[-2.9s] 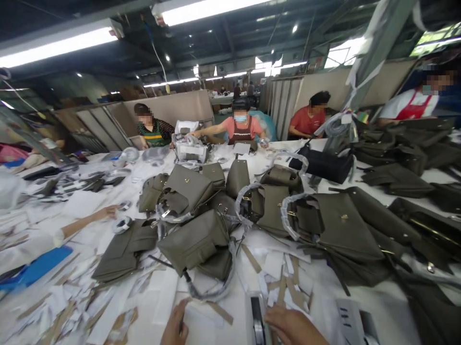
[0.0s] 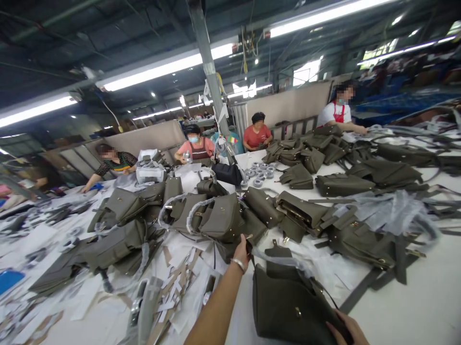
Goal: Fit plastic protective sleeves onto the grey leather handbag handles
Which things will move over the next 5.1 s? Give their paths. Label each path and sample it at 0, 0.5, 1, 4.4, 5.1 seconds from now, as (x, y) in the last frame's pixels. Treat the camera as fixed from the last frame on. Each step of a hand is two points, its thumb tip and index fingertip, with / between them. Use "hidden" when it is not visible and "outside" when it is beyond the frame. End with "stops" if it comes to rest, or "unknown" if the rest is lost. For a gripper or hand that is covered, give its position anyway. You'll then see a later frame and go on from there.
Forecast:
grey leather handbag with plastic-sleeved buckle handle: (294, 307) (300, 301) (312, 317) (305, 299) (312, 304)

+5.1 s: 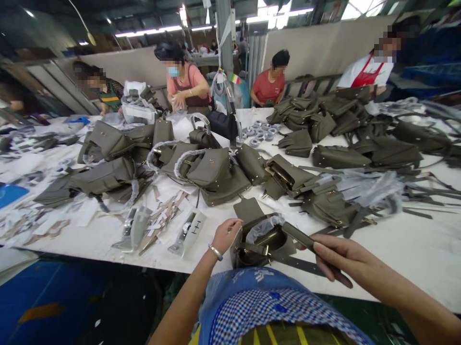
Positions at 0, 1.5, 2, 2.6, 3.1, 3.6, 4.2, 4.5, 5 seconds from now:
grey leather handbag with plastic-sleeved buckle handle: (265, 240) (266, 241) (256, 240) (246, 252) (254, 255) (262, 249) (261, 249) (259, 248) (257, 243)
left hand: (240, 224)/(244, 225) (254, 254)/(253, 244) (171, 257)/(173, 254) (233, 248)/(238, 232) (239, 258)/(244, 244) (253, 249)/(257, 247) (258, 260)/(260, 252) (253, 254)/(258, 244) (257, 250)/(255, 243)
right hand: (312, 250)/(301, 253) (264, 256)/(254, 246) (256, 254)/(249, 248) (239, 248)/(232, 228) (267, 230)/(259, 230) (290, 218)/(281, 216) (291, 220)/(283, 218) (266, 232)/(259, 230) (269, 225)/(264, 225)

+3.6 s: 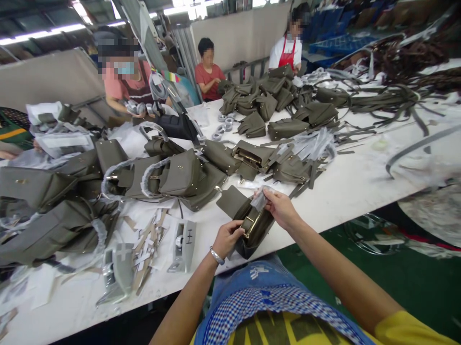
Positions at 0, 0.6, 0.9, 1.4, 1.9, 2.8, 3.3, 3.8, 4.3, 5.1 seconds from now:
left hand: (245, 229)/(249, 226) (253, 235)/(252, 229) (247, 233)/(249, 223) (249, 229)/(246, 223) (242, 232)/(249, 233) (250, 232)/(244, 224) (249, 226)/(243, 216) (240, 220)/(245, 217) (238, 219)/(245, 212) (238, 197)/(246, 192)
right hand: (265, 190)/(258, 192) (267, 191)/(260, 192) (251, 210)/(245, 211) (252, 203)/(248, 205) (266, 196)/(252, 196) (247, 221)/(244, 211) (249, 227)/(246, 213) (239, 234)/(237, 225) (240, 229)/(240, 214) (242, 230)/(238, 217)

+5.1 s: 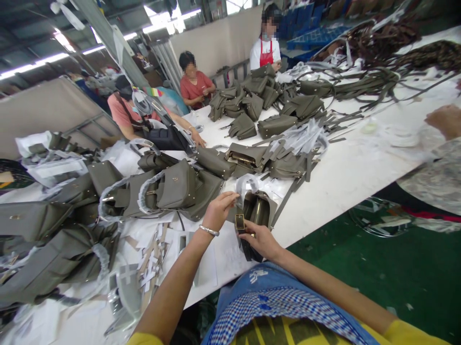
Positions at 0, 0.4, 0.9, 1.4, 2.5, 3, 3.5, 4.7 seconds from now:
left hand: (233, 202)/(241, 196) (239, 213)/(242, 209) (233, 215)/(240, 208) (237, 213)/(238, 212) (238, 215)/(238, 212) (234, 221)/(234, 220) (236, 228)/(236, 228) (243, 231)/(246, 225)
right hand: (242, 235)/(236, 222) (243, 235)/(238, 224) (242, 236)/(238, 231) (243, 237)/(238, 227) (244, 237)/(238, 224) (243, 234)/(238, 224) (244, 230)/(238, 223) (245, 238)/(247, 214)

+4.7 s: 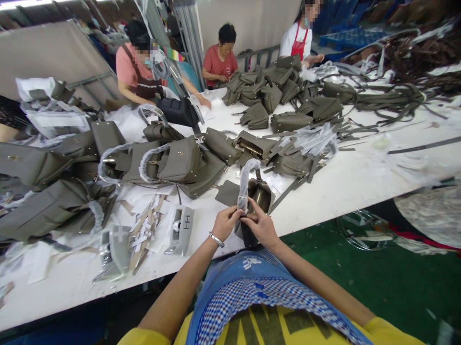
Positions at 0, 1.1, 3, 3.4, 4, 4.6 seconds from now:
grey leather handbag with plastic-sleeved buckle handle: (254, 207) (255, 205) hidden (263, 218) (258, 217) (259, 216)
left hand: (243, 212)/(246, 208) (245, 223)/(242, 209) unknown
right hand: (243, 219)/(248, 198) (251, 216)/(248, 216) unknown

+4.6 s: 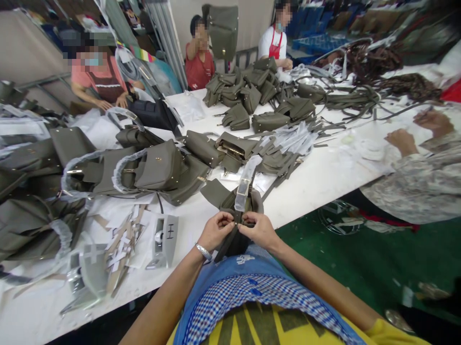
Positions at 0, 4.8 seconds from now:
grey leather handbag with plastic-sleeved buckle handle: (240, 218) (252, 124)
left hand: (234, 224)/(232, 221) (305, 154)/(302, 155)
right hand: (238, 225)/(239, 224) (309, 140)/(304, 147)

